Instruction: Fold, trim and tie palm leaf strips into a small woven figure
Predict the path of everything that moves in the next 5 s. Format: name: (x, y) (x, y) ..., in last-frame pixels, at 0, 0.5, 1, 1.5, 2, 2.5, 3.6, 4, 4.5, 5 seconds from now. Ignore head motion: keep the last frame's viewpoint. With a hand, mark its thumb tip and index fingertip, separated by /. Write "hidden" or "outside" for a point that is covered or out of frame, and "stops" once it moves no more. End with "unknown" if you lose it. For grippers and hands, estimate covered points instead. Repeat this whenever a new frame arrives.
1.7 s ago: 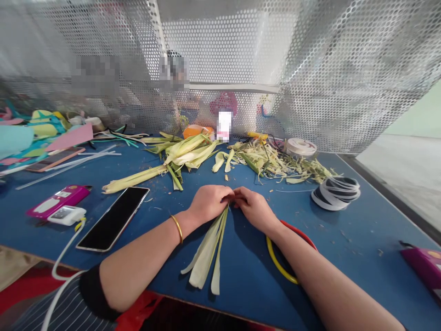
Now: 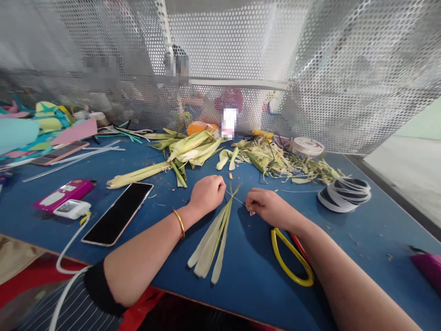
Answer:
bundle of pale green leaf strips: (215, 234) (216, 238) (217, 237) (215, 237) (215, 237) (212, 244) (213, 246) (213, 244) stops
left hand: (221, 186)/(222, 192) (223, 188)/(225, 194) (232, 185)/(233, 191) (234, 189)/(231, 195) (234, 191)/(232, 197) (241, 200)/(238, 206) (244, 203)/(242, 210) (243, 199)/(243, 207) (243, 199)/(242, 206) (241, 198)/(239, 198)
right hand: (256, 207)/(252, 214) (236, 204)/(238, 209) (237, 201)/(240, 207) (238, 202)/(241, 209) (238, 202)/(241, 208) (240, 194)/(244, 199) (245, 188)/(242, 187) (256, 182)/(256, 183) (242, 195)/(243, 201) (238, 198)/(244, 206)

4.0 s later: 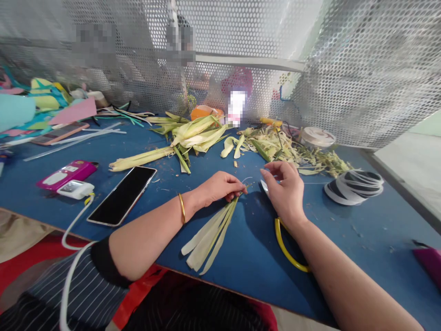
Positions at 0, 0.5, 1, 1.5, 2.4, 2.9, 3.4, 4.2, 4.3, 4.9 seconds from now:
bundle of pale green leaf strips: (216, 229) (216, 229) (217, 226) (216, 225) (213, 222) (216, 220) (215, 214) (222, 212) (222, 213) (219, 219)
left hand: (248, 187)/(247, 195) (248, 187)/(246, 194) (246, 185)/(243, 186) (239, 189)/(243, 189) (236, 184)/(240, 186) (238, 183)/(238, 184) (231, 176)/(228, 178) (240, 174)/(237, 177) (242, 173)/(239, 177) (241, 180)/(237, 184)
right hand: (263, 170)/(263, 171) (247, 183)/(248, 189) (243, 185)/(248, 194) (246, 191)/(240, 184) (243, 188)/(237, 187) (245, 184)/(246, 189) (251, 193)/(252, 197) (247, 188)/(246, 185) (248, 187)/(248, 192) (246, 190)/(248, 200)

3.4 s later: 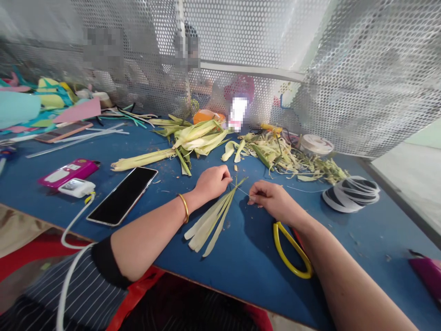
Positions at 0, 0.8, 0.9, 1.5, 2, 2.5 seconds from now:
left hand: (231, 180)/(228, 182) (241, 178)/(238, 181) (242, 177)/(239, 181) (241, 184)/(237, 187) (242, 180)/(238, 183) (256, 186)/(250, 192)
right hand: (250, 197)/(252, 201) (247, 192)/(246, 189) (247, 191)/(248, 196) (246, 194)/(247, 204) (240, 189)/(245, 197) (251, 182)/(254, 189)

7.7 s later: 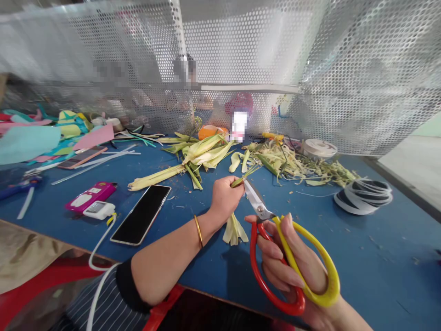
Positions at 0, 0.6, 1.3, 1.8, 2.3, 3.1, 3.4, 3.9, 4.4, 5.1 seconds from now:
bundle of pale green leaf strips: (233, 213) (233, 217) (237, 222) (245, 217) (254, 209) (251, 212) (256, 223) (251, 208) (251, 203) (257, 199)
scissors with red and yellow handles: (274, 235) (283, 225) (278, 239) stops
left hand: (245, 185)/(242, 193) (251, 179)/(244, 184) (252, 177)/(255, 188) (252, 180)/(257, 179) (249, 178)/(252, 172) (264, 191)/(267, 203) (269, 204)/(272, 211) (261, 191)/(262, 199) (259, 188)/(261, 193) (262, 195)/(264, 199)
right hand: (280, 214)/(250, 222) (287, 226)/(288, 223) (281, 177)/(281, 175) (252, 195)/(251, 198) (253, 196)/(256, 202) (271, 183)/(268, 179) (264, 185)/(263, 186) (260, 195)/(258, 199) (259, 188)/(269, 202) (271, 191)/(264, 188)

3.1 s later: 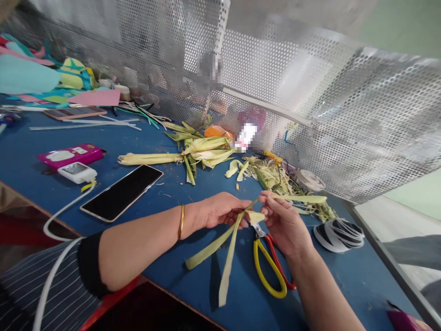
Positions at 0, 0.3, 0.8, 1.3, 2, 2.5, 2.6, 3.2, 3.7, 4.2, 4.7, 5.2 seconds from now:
bundle of pale green leaf strips: (238, 221) (240, 233) (240, 216) (240, 212) (249, 209) (248, 213) (245, 212) (241, 198) (238, 203) (242, 217) (243, 208) (242, 199)
left hand: (257, 203)/(255, 216) (258, 217)/(259, 225) (253, 203)/(252, 211) (252, 199)/(253, 205) (254, 207)/(255, 211) (263, 215)/(261, 223) (259, 206)/(259, 214) (246, 190)/(251, 193) (245, 188)/(250, 193) (255, 223)/(255, 233) (251, 202)/(252, 205) (244, 187)/(249, 190)
right hand: (266, 198)/(263, 193) (258, 198)/(255, 199) (253, 206)/(249, 209) (253, 199)/(257, 216) (266, 205)/(259, 201) (262, 202)/(259, 188) (265, 197)/(262, 193) (261, 201)/(258, 203) (229, 215)/(226, 229) (249, 207)/(250, 202) (245, 221)/(244, 222) (246, 216)/(239, 215)

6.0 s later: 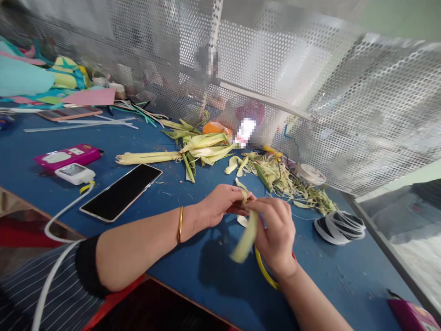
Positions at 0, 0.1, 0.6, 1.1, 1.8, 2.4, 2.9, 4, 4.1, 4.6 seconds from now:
left hand: (255, 197)/(256, 202) (258, 199)/(257, 204) (255, 198)/(255, 203) (249, 194)/(253, 198) (264, 206)/(258, 218) (254, 201)/(255, 210) (252, 203)/(256, 212) (256, 207)/(258, 213) (257, 205)/(258, 212) (258, 204)/(258, 210)
right hand: (254, 208)/(245, 208) (265, 199)/(258, 205) (254, 195)/(257, 207) (256, 196)/(256, 204) (259, 198)/(258, 208) (262, 202)/(257, 199) (276, 192)/(273, 203) (253, 201)/(249, 202) (253, 200)/(250, 202) (276, 188)/(270, 194)

